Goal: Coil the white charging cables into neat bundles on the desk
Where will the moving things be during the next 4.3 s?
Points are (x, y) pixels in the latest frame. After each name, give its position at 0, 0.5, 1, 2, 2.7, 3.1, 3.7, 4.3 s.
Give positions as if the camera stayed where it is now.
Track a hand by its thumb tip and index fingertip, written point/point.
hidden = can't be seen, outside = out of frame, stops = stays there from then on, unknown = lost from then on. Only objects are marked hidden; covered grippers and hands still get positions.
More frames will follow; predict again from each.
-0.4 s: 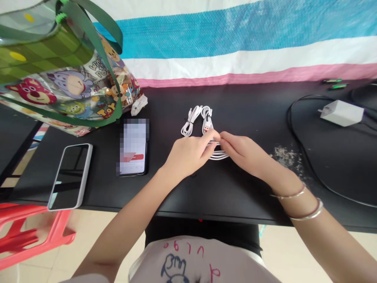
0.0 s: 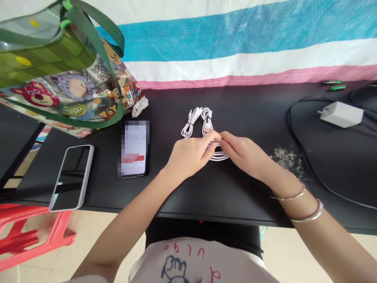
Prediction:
left hand: (211, 144)/(213, 143) (210, 135)/(215, 135) (208, 132)/(216, 133) (210, 134)/(216, 135) (210, 137)/(216, 138) (210, 137)/(216, 137) (209, 139)/(216, 139) (208, 142)/(214, 140)
right hand: (220, 142)/(224, 149) (221, 141)/(221, 148) (221, 138)/(214, 141) (220, 141)/(218, 146) (220, 143)/(227, 150) (219, 143)/(225, 150) (219, 144)/(223, 152) (218, 145)/(219, 152)

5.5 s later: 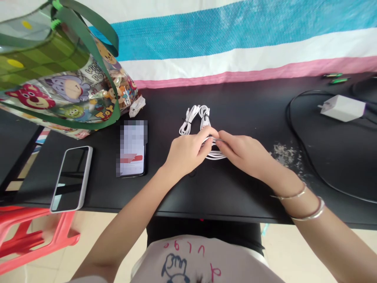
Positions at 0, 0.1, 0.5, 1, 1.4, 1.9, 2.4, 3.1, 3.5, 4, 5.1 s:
white charging cable: (214, 149) (215, 148) (217, 144) stops
left hand: (207, 139)/(213, 137) (207, 138)/(214, 136) (211, 132)/(219, 130) (211, 132)/(218, 133) (211, 133)/(219, 132) (211, 133)/(219, 132) (211, 133)/(218, 132) stops
right hand: (216, 143)/(218, 150) (216, 142)/(216, 147) (218, 132)/(216, 135) (218, 126)/(216, 137) (219, 129)/(218, 138) (219, 130)/(217, 137) (217, 130)/(216, 137) stops

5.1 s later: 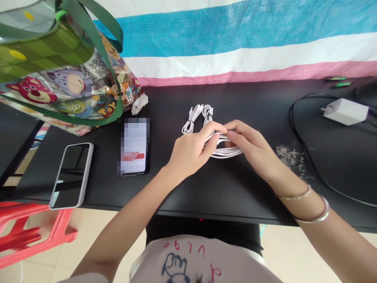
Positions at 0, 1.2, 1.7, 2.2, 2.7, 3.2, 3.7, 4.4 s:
white charging cable: (222, 145) (220, 138) (205, 123) (202, 123) (207, 124) (209, 127) (214, 130) (216, 129)
black twist tie: hidden (198, 167) (198, 167) (206, 161) (212, 156) (239, 134) (240, 140) (245, 138)
left hand: (215, 135)/(222, 133) (207, 127)/(216, 132) (188, 113)/(198, 118) (186, 112)/(197, 118) (192, 113)/(200, 121) (195, 117)/(201, 119) (200, 121)/(205, 122) (206, 124)/(212, 117)
right hand: (221, 132)/(220, 138) (279, 102)/(274, 102) (232, 129)/(223, 134) (192, 168)/(186, 171) (211, 154)/(199, 161) (220, 133)/(231, 132) (216, 141)/(212, 133) (219, 131)/(215, 137)

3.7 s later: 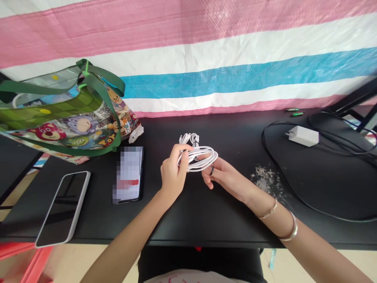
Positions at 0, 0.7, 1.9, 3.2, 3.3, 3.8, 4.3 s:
white charging cable: (198, 159) (200, 158) (201, 159) (201, 158) (201, 158) (200, 159) (208, 165)
left hand: (186, 152)/(191, 152) (191, 154)/(197, 147) (192, 153)/(197, 149) (197, 159)/(204, 148) (197, 158)/(203, 148) (192, 155)/(201, 153) (203, 159)/(208, 156)
right hand: (199, 169)/(197, 160) (199, 162)/(200, 165) (198, 163)/(201, 164) (197, 166)/(201, 164) (197, 166)/(201, 164) (197, 169)/(198, 164) (207, 158)/(205, 155)

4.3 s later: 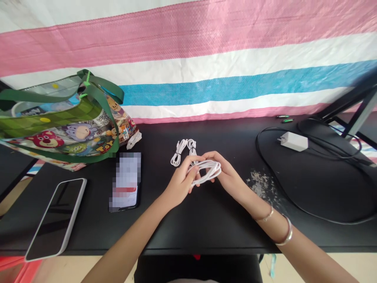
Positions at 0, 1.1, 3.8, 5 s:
white charging cable: (204, 171) (215, 187) hidden (201, 170)
left hand: (200, 165)/(205, 162) (213, 178)/(216, 180) unknown
right hand: (203, 164)/(202, 161) (203, 159)/(207, 161) (215, 146)/(213, 155) (204, 157)/(195, 158)

